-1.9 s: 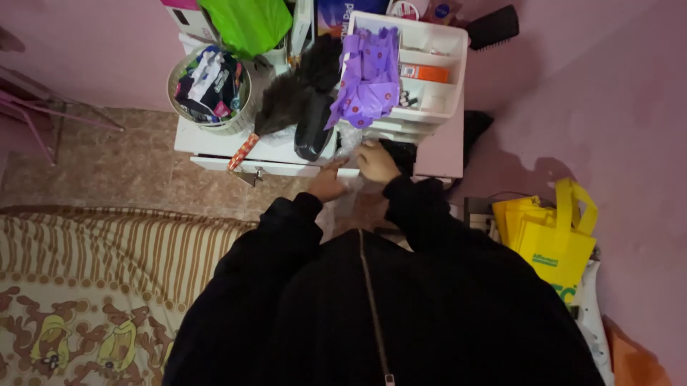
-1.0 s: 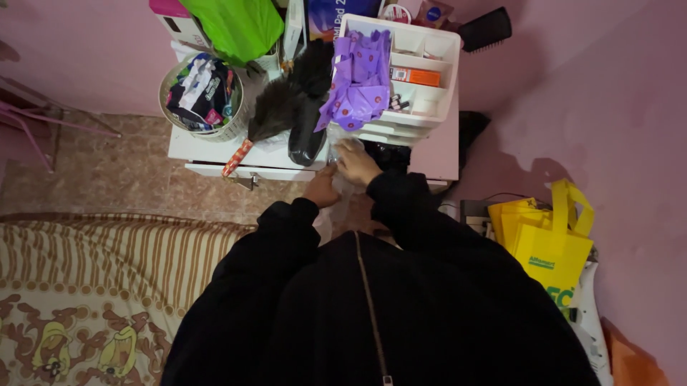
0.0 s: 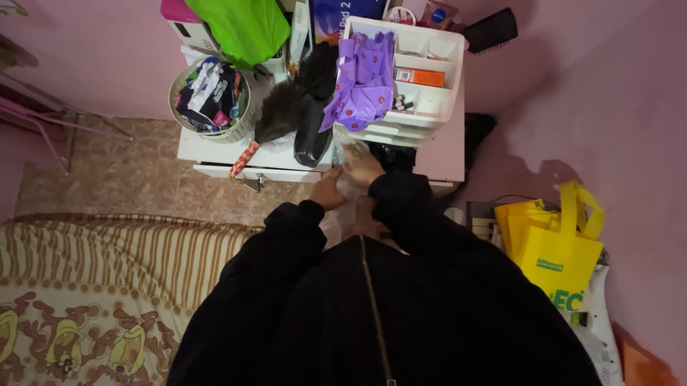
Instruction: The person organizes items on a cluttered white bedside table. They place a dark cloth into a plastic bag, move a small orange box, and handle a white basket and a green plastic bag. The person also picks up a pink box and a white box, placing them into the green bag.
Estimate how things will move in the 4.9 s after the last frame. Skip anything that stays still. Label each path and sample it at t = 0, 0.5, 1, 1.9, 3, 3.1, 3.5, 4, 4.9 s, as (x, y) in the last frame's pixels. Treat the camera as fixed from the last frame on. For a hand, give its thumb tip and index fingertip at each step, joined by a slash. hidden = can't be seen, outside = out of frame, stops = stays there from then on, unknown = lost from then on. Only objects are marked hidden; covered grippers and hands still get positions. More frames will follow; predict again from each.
crumpled clear plastic wrap: (346, 146) (343, 145) (342, 146) (343, 149) (355, 167) (356, 165) (351, 157) (354, 157) (354, 161)
left hand: (348, 197)/(344, 166) (348, 190)/(344, 167) (347, 193)/(340, 164) (347, 197)/(346, 162) (353, 195)/(351, 186) (354, 193)/(348, 186) (350, 193)/(355, 173) (355, 195)/(352, 186) (354, 196)/(360, 186)
right hand: (342, 167)/(342, 144) (339, 164)/(338, 146) (337, 164)/(336, 144) (347, 158)/(350, 141) (372, 191)/(361, 172) (372, 195)/(366, 175) (365, 191)/(364, 182) (363, 186)/(355, 178) (365, 191)/(360, 177)

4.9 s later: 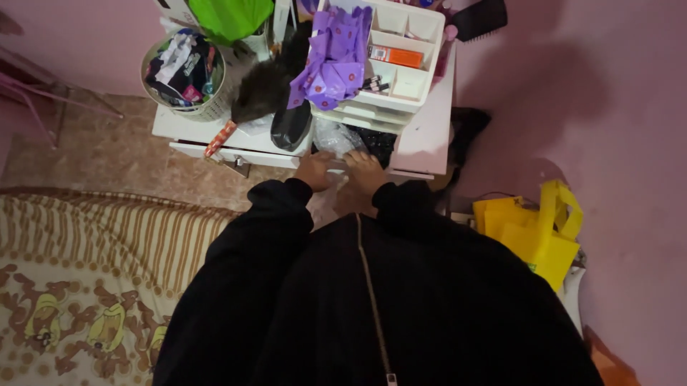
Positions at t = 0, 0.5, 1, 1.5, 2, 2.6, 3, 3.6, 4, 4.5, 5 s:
white plastic drawer organizer: (374, 61) (374, 61) (374, 61) (374, 61) (374, 61) (374, 61) (374, 61) (374, 61) (374, 61) (377, 64) (423, 86)
clear organizer drawer: (353, 146) (353, 146) (353, 146) (353, 146) (353, 146) (353, 146) (353, 146) (362, 145) (362, 132) hidden hidden
crumpled clear plastic wrap: (335, 139) (344, 139) (341, 140) (351, 142) (358, 140) (359, 140) (353, 137) (363, 138) hidden hidden hidden
small translucent plastic bag: (324, 200) (329, 199) (332, 200) (331, 193) (338, 192) (356, 195) (355, 197) (360, 198) (357, 199) (346, 174) (371, 182)
left hand: (334, 175)/(341, 166) (336, 171)/(338, 153) (342, 166)/(346, 142) (340, 158)/(337, 150) (337, 149)/(344, 129) (348, 163)/(347, 152) (347, 159)/(348, 143) (352, 156)/(351, 142) (340, 168)/(340, 168) (324, 135)/(324, 118) (374, 145)/(369, 131)
right hand: (344, 170)/(339, 155) (361, 167)/(355, 151) (352, 157)/(348, 148) (365, 164)/(367, 135) (376, 154)/(372, 139) (373, 152)/(369, 145) (363, 152)/(358, 149) (364, 163)/(363, 158) (358, 148)/(356, 138) (409, 125)/(435, 110) (461, 123)/(473, 112)

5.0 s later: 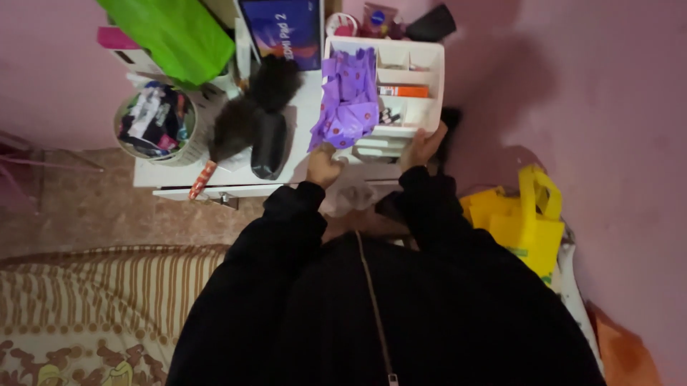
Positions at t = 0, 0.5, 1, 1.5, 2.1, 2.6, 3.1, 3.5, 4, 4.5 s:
white plastic drawer organizer: (381, 98) (393, 89) stops
small translucent plastic bag: (350, 195) (347, 192) (308, 191) (279, 218) (311, 200) (351, 194) (358, 201) (364, 200) (379, 166) (390, 147)
white paper slips: hidden hidden (276, 152) (253, 159) (306, 131) (367, 115) (356, 127) (366, 119) (388, 80) (386, 60)
small orange box: (405, 91) (405, 91) (405, 91) (405, 91) (405, 91) (405, 91) (405, 91) (404, 81) (414, 79) (418, 58)
left hand: (347, 159)/(340, 146) (339, 157)/(335, 147) (281, 157)/(279, 156) (254, 156)/(248, 143) (292, 137)/(295, 132) (333, 135)/(343, 141) (359, 134)/(360, 129) (369, 125)/(371, 122) (393, 87)/(390, 82) (389, 62)/(389, 60)
right hand: (421, 127)/(431, 115) (420, 121)/(432, 118) (312, 158)/(307, 158) (253, 159)/(247, 153) (321, 128)/(317, 121) (377, 114)/(372, 112) (377, 133)/(371, 130) (410, 83)/(408, 80) (398, 88)/(414, 78) (405, 80)/(416, 49)

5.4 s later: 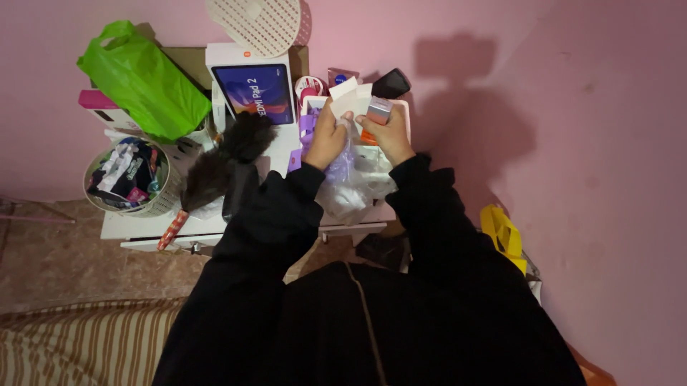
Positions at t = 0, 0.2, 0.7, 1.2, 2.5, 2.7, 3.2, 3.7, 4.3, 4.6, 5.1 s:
small translucent plastic bag: (350, 193) (349, 190) (357, 186) (357, 189) (334, 211) (311, 229) (251, 272) (224, 271) (233, 252) (239, 248) (280, 203)
purple dotted packets: (310, 139) (310, 139) (310, 139) (310, 139) (320, 142) (326, 144) (328, 156) stops
white paper slips: (350, 100) (350, 102) (364, 116) (361, 118) hidden hidden hidden hidden hidden hidden hidden
small orange box: (375, 118) (372, 120) (379, 122) (381, 117) (390, 136) stops
black zip pouch: (240, 193) (240, 193) (240, 193) (240, 193) (240, 193) (240, 193) (240, 193) (231, 197) (244, 197) (223, 183) (325, 115)
left hand: (354, 110)/(349, 104) (354, 112)/(350, 106) (352, 120)/(344, 102) (352, 125)/(357, 119) (321, 189)/(317, 184) (289, 202)/(284, 204) (230, 246)/(229, 251) (208, 260)/(214, 258) (217, 237)/(219, 237) (221, 218)/(229, 212) (253, 196)/(256, 179)
right hand: (345, 117)/(357, 103) (349, 116)/(361, 106) (382, 128)/(382, 120) (380, 128)/(380, 112) (326, 156)/(320, 140) (308, 167)/(303, 150) (253, 209)/(241, 206) (208, 214)/(232, 172) (257, 197)/(249, 172) (242, 183)/(218, 162) (343, 119)/(322, 97)

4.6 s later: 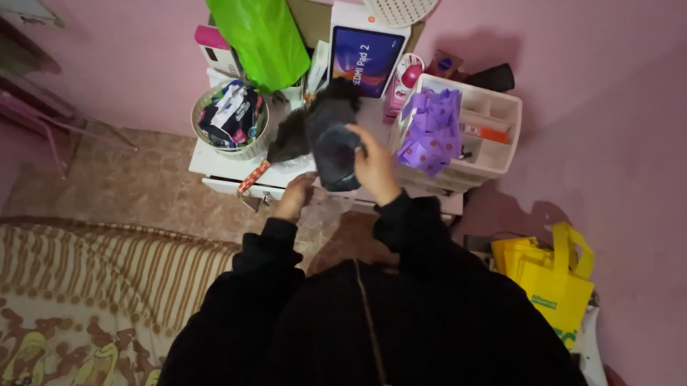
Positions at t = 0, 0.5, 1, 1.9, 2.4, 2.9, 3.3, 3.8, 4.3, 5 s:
small translucent plastic bag: (324, 209) (378, 176) (353, 166) (260, 224) (244, 237) (270, 206) (278, 209) (265, 213) (262, 226) (282, 192)
black zip pouch: (335, 145) (450, 97) (443, 107) (436, 108) stops
feather duster with orange handle: (298, 132) (298, 132) (298, 132) (298, 132) (302, 127) (364, 128) (349, 140) (343, 160) stops
large clear zip bag: (292, 166) (292, 166) (292, 166) (292, 166) (292, 166) (292, 166) (292, 166) (284, 131) (296, 107) (299, 138)
left hand: (316, 177)/(320, 173) (355, 163)/(361, 147) (323, 172)/(329, 162) (244, 210)/(244, 213) (226, 223)/(225, 230) (253, 197)/(252, 203) (262, 197)/(261, 199) (245, 208)/(244, 212) (242, 207)/(241, 212) (260, 172)/(260, 165)
right hand: (360, 148)/(347, 123) (481, 106)/(469, 81) (455, 108)/(468, 85) (251, 176)/(258, 184) (237, 181)/(245, 180) (316, 199)/(321, 197) (319, 207)/(328, 202) (287, 176)/(288, 156) (326, 128)/(326, 124) (342, 115)/(336, 120)

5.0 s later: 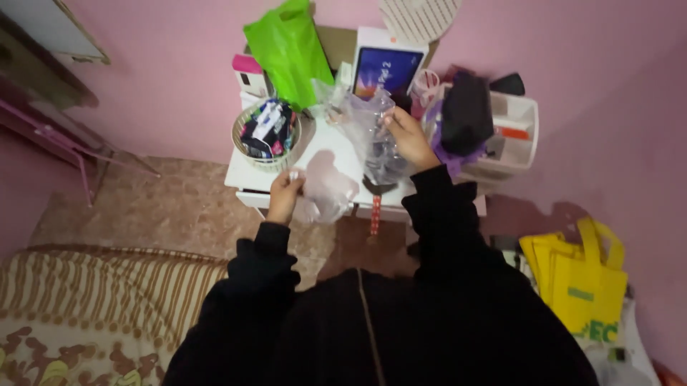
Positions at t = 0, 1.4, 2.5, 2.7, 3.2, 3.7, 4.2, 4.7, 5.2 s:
small translucent plastic bag: (324, 196) (348, 192) (330, 179) (331, 177) (342, 179) (343, 180) (333, 177) (342, 174) (345, 178)
large clear zip bag: (363, 131) (401, 147) (364, 146) (368, 146) (397, 99) (382, 144) (375, 136) (386, 162) (387, 181)
left hand: (303, 178)/(303, 172) (327, 149)/(324, 147) (294, 145)/(294, 148) (297, 142)/(297, 145) (349, 192)/(336, 155) (333, 165)/(327, 154) (313, 153)/(300, 135) (336, 185)/(321, 174) (329, 149)/(325, 148)
right hand: (386, 117)/(381, 122) (441, 105)/(435, 97) (379, 181)/(371, 161) (389, 188)/(386, 150) (433, 109)/(426, 113) (422, 121)/(410, 127) (399, 149)/(399, 149) (408, 149)/(415, 152) (422, 137)/(413, 134)

